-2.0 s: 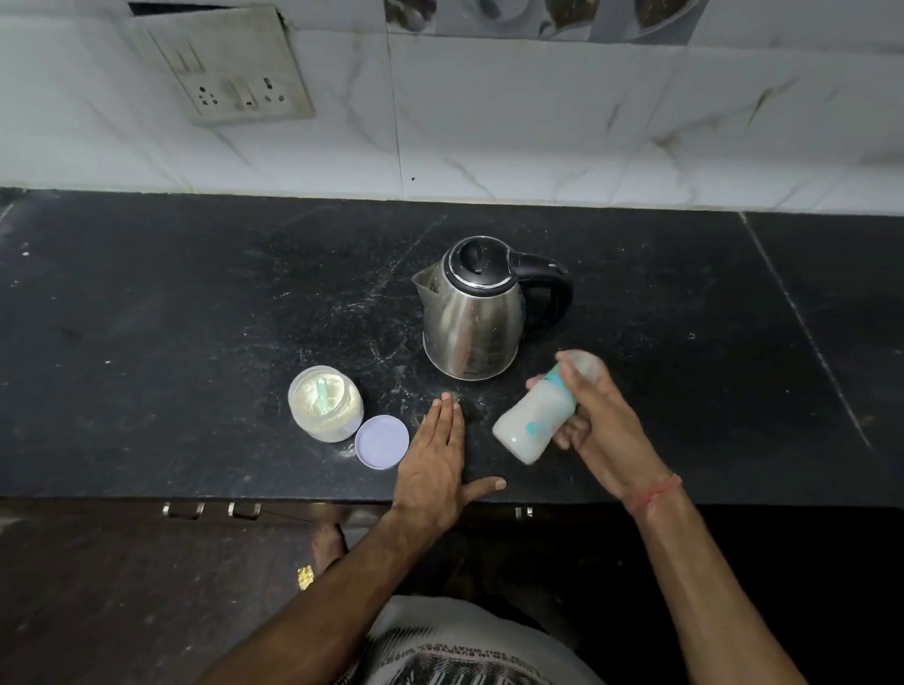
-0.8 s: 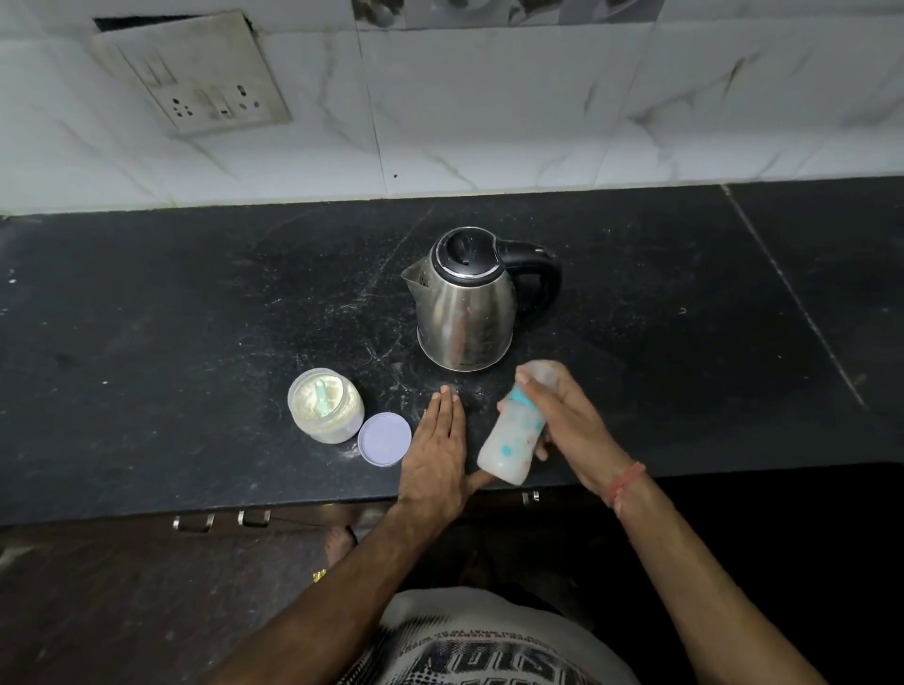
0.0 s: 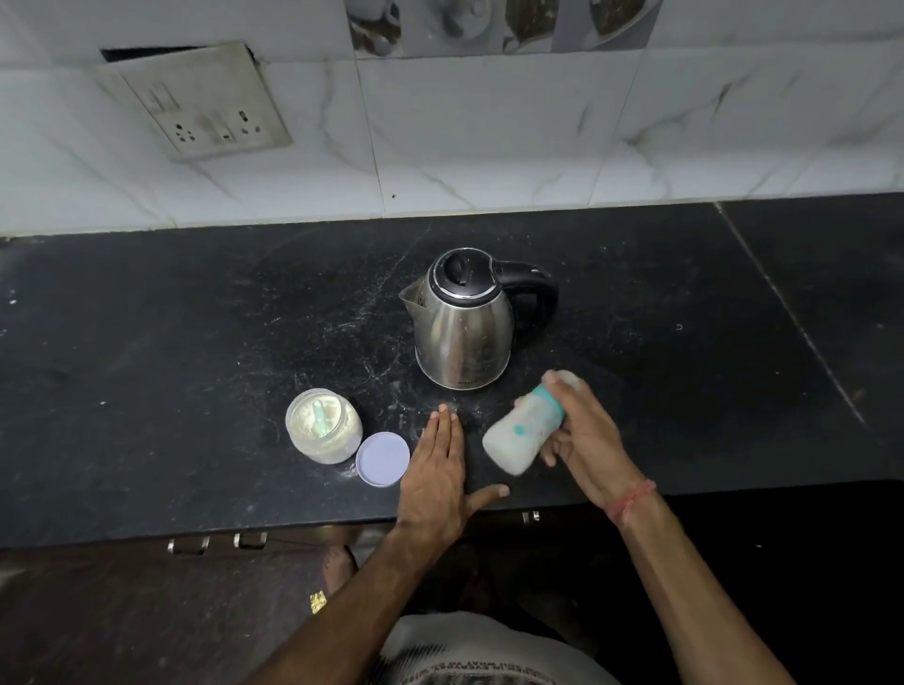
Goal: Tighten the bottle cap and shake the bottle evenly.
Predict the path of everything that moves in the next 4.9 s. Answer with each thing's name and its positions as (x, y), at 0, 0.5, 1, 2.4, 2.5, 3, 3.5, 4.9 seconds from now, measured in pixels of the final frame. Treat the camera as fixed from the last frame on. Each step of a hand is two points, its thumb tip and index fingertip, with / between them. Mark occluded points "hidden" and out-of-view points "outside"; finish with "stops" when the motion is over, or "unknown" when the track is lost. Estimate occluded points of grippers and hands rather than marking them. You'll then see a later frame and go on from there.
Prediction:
baby bottle with teal collar: (531, 422) (518, 443) (511, 433) (526, 452) (540, 430) (544, 447) (551, 465) (545, 458)
right hand: (537, 382)/(530, 385) (513, 392)/(513, 397) (508, 378)/(510, 381) (518, 393)/(520, 399) (539, 380)/(535, 389) (540, 394)/(540, 401) (538, 403)/(536, 412) (556, 402)/(551, 405)

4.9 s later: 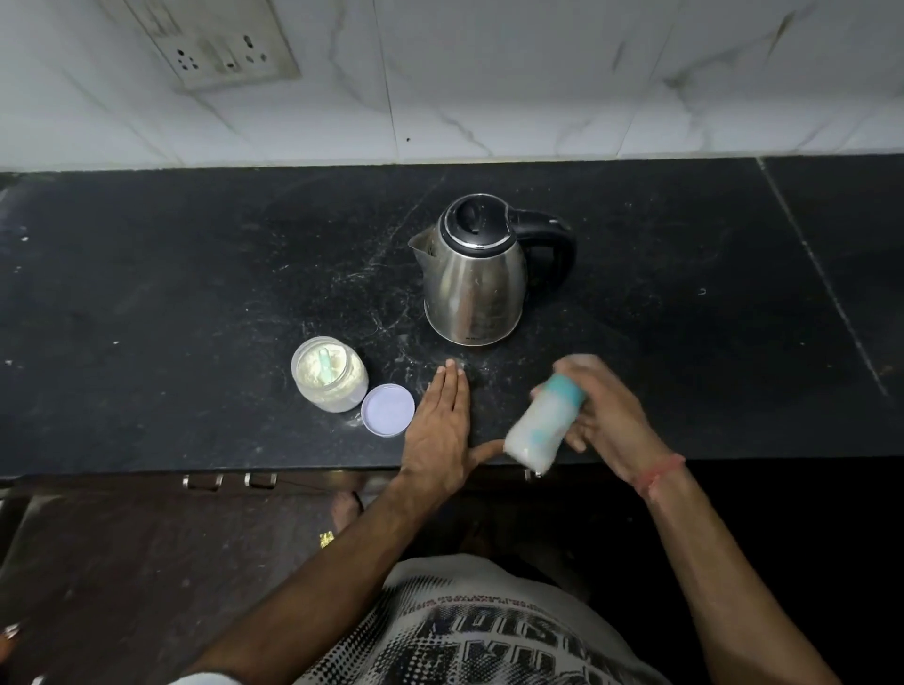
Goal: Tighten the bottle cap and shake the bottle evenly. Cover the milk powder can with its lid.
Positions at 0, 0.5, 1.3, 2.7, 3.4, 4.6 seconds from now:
baby bottle with teal collar: (549, 417) (541, 427) (542, 420) (547, 412) (542, 403) (499, 377)
left hand: (510, 439)/(457, 369) (508, 444)/(457, 372) (513, 441)/(457, 371) (505, 444)/(459, 369) (503, 419)/(463, 359) (359, 399)/(314, 359)
right hand: (565, 361)/(560, 364) (555, 368)/(551, 373) (575, 356)/(563, 365) (570, 358)/(556, 373) (545, 359)/(559, 357) (358, 443)/(375, 386)

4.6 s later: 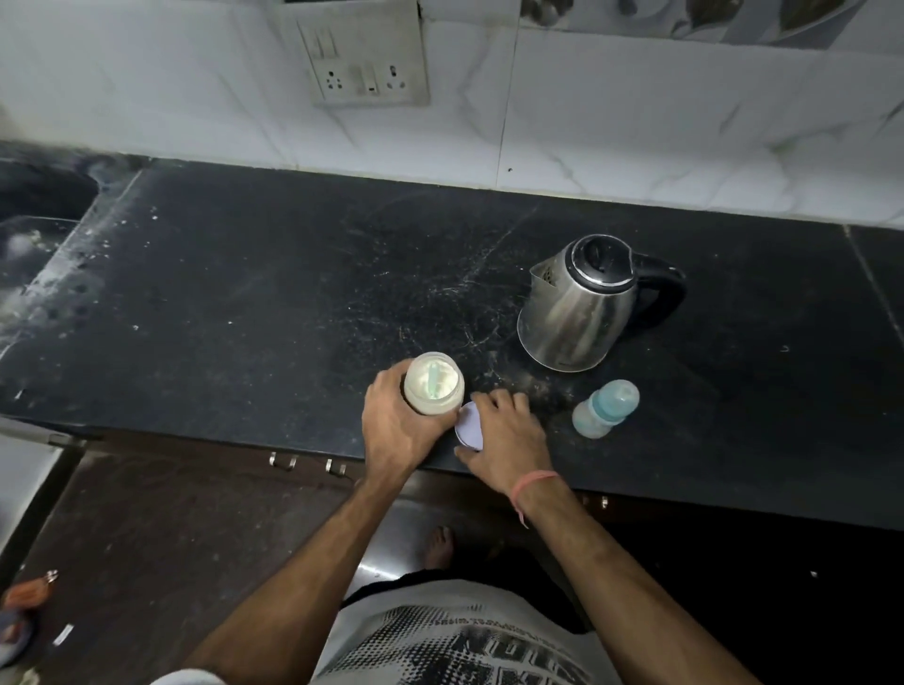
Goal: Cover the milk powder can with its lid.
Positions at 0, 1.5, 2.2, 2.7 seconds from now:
round lavender lid: (473, 425) (435, 377) stops
right hand: (453, 448)/(472, 397) (398, 393)/(461, 364) (428, 378)/(451, 364) (427, 403)/(415, 353)

